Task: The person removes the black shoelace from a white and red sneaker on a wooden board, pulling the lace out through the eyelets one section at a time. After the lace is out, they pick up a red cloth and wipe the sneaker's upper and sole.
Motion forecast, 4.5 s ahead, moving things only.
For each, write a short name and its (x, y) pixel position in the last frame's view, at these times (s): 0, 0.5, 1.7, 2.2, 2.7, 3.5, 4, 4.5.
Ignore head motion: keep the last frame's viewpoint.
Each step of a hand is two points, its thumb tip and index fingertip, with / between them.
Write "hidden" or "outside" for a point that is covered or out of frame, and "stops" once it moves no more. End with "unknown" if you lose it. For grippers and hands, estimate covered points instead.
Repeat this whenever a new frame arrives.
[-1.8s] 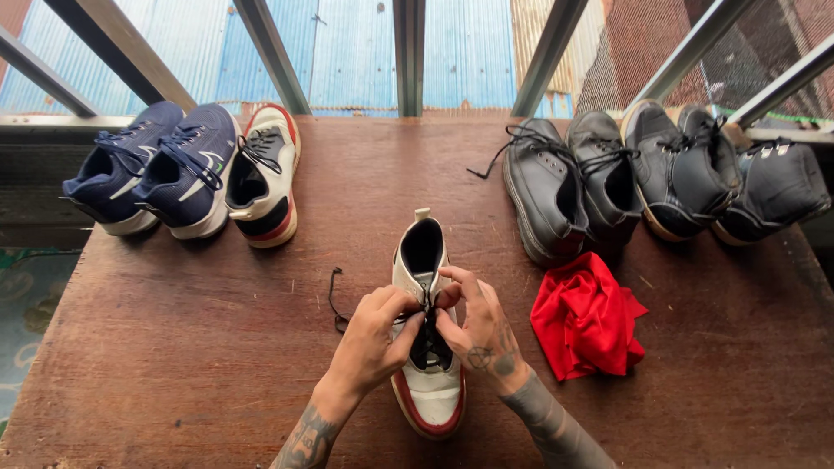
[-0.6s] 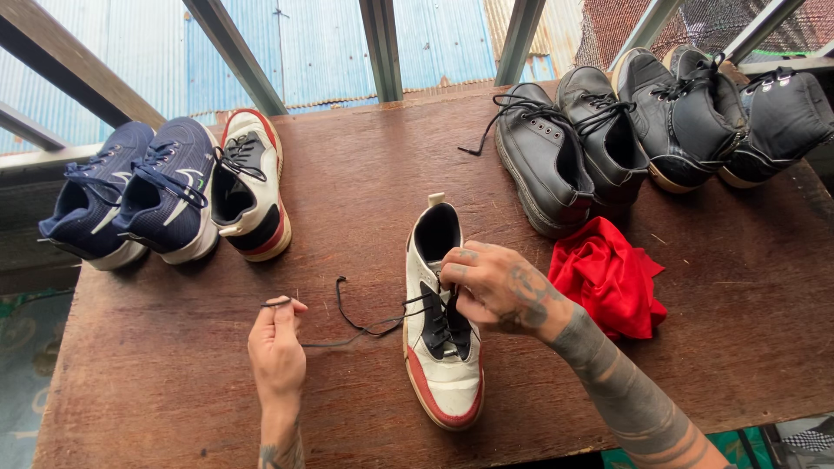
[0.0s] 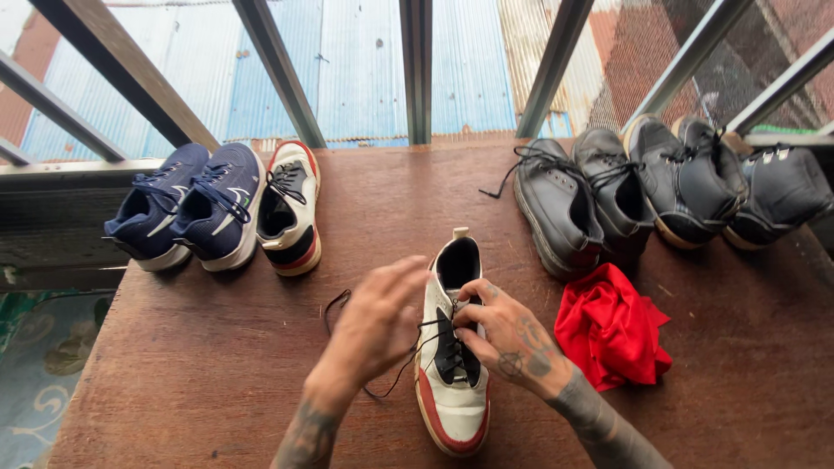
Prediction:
white and red sneaker: (452, 349) (460, 348) (467, 331) (468, 328) (466, 329) (466, 341) stops
black shoelace: (435, 339) (468, 335) (477, 320) (481, 326) (470, 334) (472, 343) (433, 340) (419, 351)
left hand: (405, 310)/(426, 275) (436, 314)/(445, 306) (445, 321)/(433, 299) (450, 326)/(447, 298) (469, 346)/(463, 317) (461, 340)/(460, 332) (321, 352)/(322, 349) (319, 353)/(318, 338)
right hand: (458, 337)/(460, 327) (572, 297)/(570, 317) (604, 283)/(585, 291) (601, 278)/(583, 268) (468, 306)/(453, 278) (471, 303)/(472, 298) (472, 297)/(472, 293) (471, 322)/(464, 310)

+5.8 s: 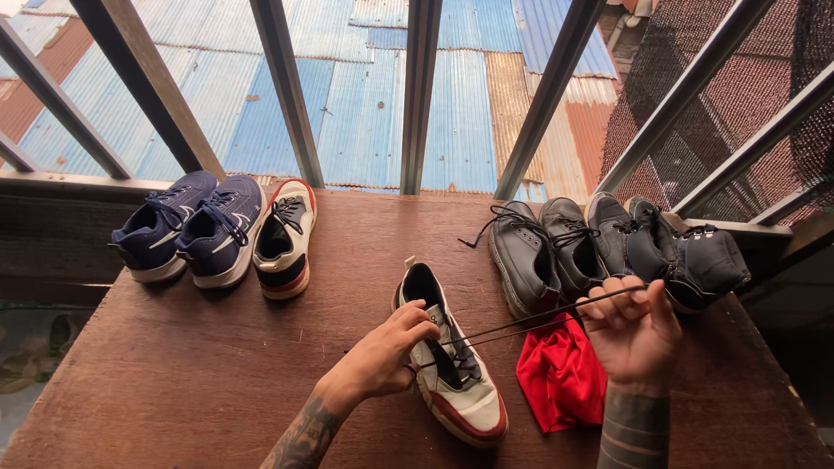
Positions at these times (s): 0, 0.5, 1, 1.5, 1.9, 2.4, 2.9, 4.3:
white and red sneaker: (450, 354) (445, 354) (445, 354) (444, 352) (444, 352) (444, 359) (425, 346) (424, 349)
black shoelace: (467, 349) (462, 354) (464, 361) (455, 362) (455, 362) (456, 362) (438, 353) (378, 348)
left hand: (406, 370)/(436, 339) (402, 367)/(427, 342) (395, 344)/(413, 329) (325, 366)/(353, 334) (385, 327)/(401, 299) (436, 346)/(430, 329) (433, 348)/(431, 337) (253, 341)/(266, 352)
right hand: (666, 281)/(645, 305) (691, 286)/(680, 290) (528, 331)/(510, 329) (482, 341)/(478, 328) (461, 338)/(443, 307) (454, 327)/(453, 322) (455, 325)/(445, 318) (462, 325)/(460, 326)

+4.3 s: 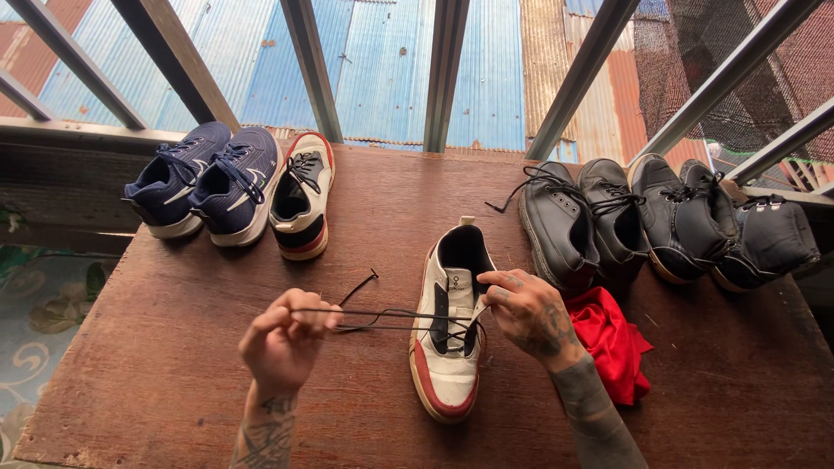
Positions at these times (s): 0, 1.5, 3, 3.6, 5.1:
black shoelace: (404, 320) (465, 332) (478, 337) (462, 342) (408, 338)
left hand: (280, 308)/(292, 320) (440, 323)/(454, 322) (460, 334)/(458, 330) (442, 353)/(450, 344) (371, 298)/(365, 327)
right hand: (491, 301)/(490, 302) (560, 325)/(552, 344) (538, 319)/(542, 290) (474, 321)/(476, 307) (470, 339)/(472, 342)

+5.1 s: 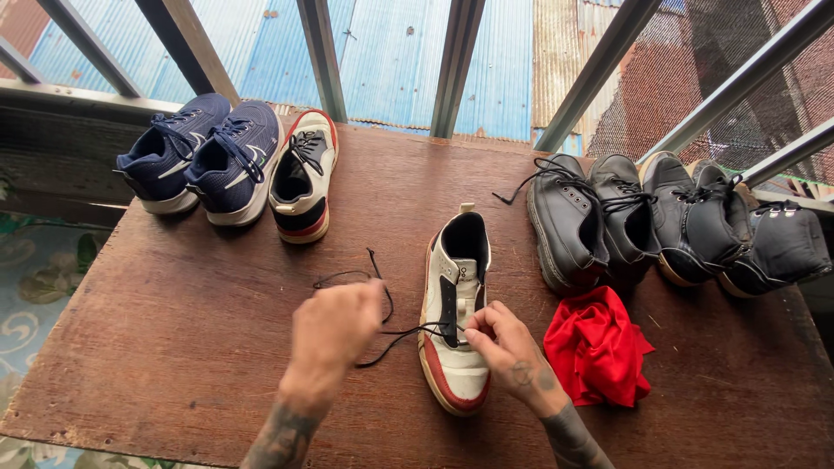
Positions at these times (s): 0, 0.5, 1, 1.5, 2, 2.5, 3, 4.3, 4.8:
white and red sneaker: (456, 314) (474, 310) (482, 315) (479, 315) (483, 309) (478, 311) (463, 308) (452, 309) (456, 308)
black shoelace: (410, 331) (479, 326) (514, 327) (501, 338) (492, 338) (496, 338) (472, 337) (398, 318) (370, 312)
left hand: (374, 288)/(367, 317) (449, 342)/(467, 316) (445, 347)/(466, 320) (480, 354)/(477, 334) (494, 347)/(493, 335) (506, 340)/(503, 334) (471, 338)/(474, 324) (286, 268)/(294, 268) (165, 261)/(181, 282)
right hand: (473, 335)/(474, 338) (568, 302)/(555, 326) (827, 312)/(784, 342) (558, 333)/(551, 328) (498, 312)/(513, 303) (521, 306)/(516, 295) (499, 307)/(500, 299) (491, 313)/(496, 298) (493, 312)/(498, 296)

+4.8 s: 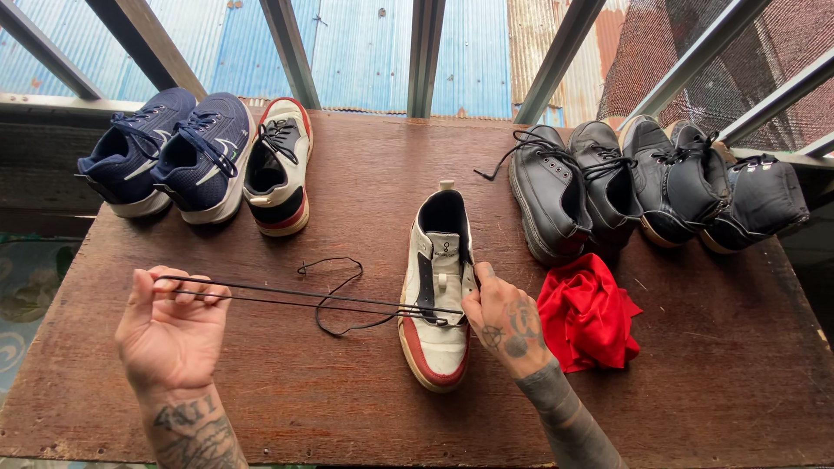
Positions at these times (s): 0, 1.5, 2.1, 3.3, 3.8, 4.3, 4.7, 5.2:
black shoelace: (352, 304) (442, 324) (435, 320) (363, 315) (366, 318) (362, 307) (367, 314) (383, 305)
left hand: (132, 271)/(151, 292) (438, 329)/(435, 322) (435, 330)/(430, 320) (282, 300)/(285, 330) (233, 297)/(268, 322) (233, 281)/(244, 312) (235, 288)/(252, 311) (332, 289)/(330, 285)
right hand: (474, 292)/(478, 276) (458, 326)/(456, 309) (445, 327)/(441, 315) (456, 321)/(463, 319) (457, 320)/(463, 315) (456, 320)/(462, 316) (457, 319)/(461, 314) (459, 319)/(459, 309)

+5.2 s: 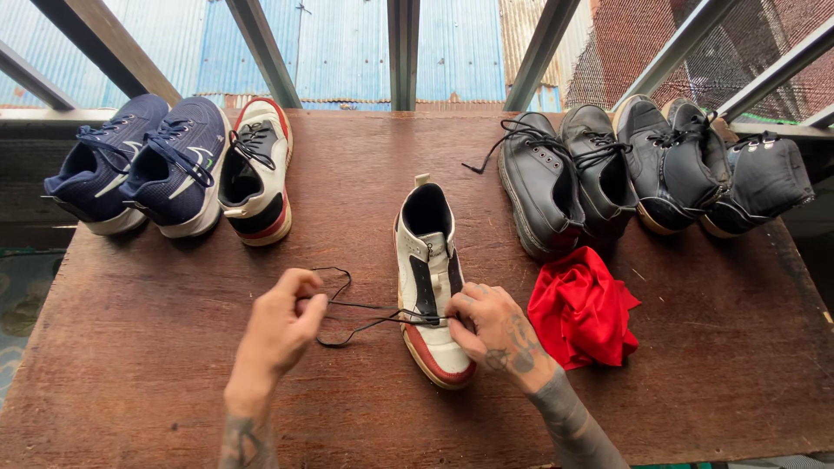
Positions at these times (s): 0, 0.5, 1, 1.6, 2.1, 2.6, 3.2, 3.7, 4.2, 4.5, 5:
black shoelace: (371, 313) (437, 311) (416, 307) (358, 316) (410, 308) (493, 310) (376, 312) (298, 327) (336, 298) (331, 305) (361, 306)
left hand: (317, 299)/(316, 294) (426, 326)/(423, 316) (414, 319)/(411, 309) (323, 321)/(317, 315) (409, 324)/(406, 294) (412, 325)/(410, 309) (344, 316)/(347, 309) (370, 323)/(374, 298) (301, 297)/(300, 300) (317, 316)/(314, 297) (353, 309)/(356, 304)
right hand: (449, 325)/(449, 314) (457, 326)/(457, 307) (457, 322)/(451, 299) (449, 320)/(445, 301) (464, 311)/(466, 312) (693, 243)/(695, 237) (436, 310)/(406, 293) (448, 315)/(413, 297) stops

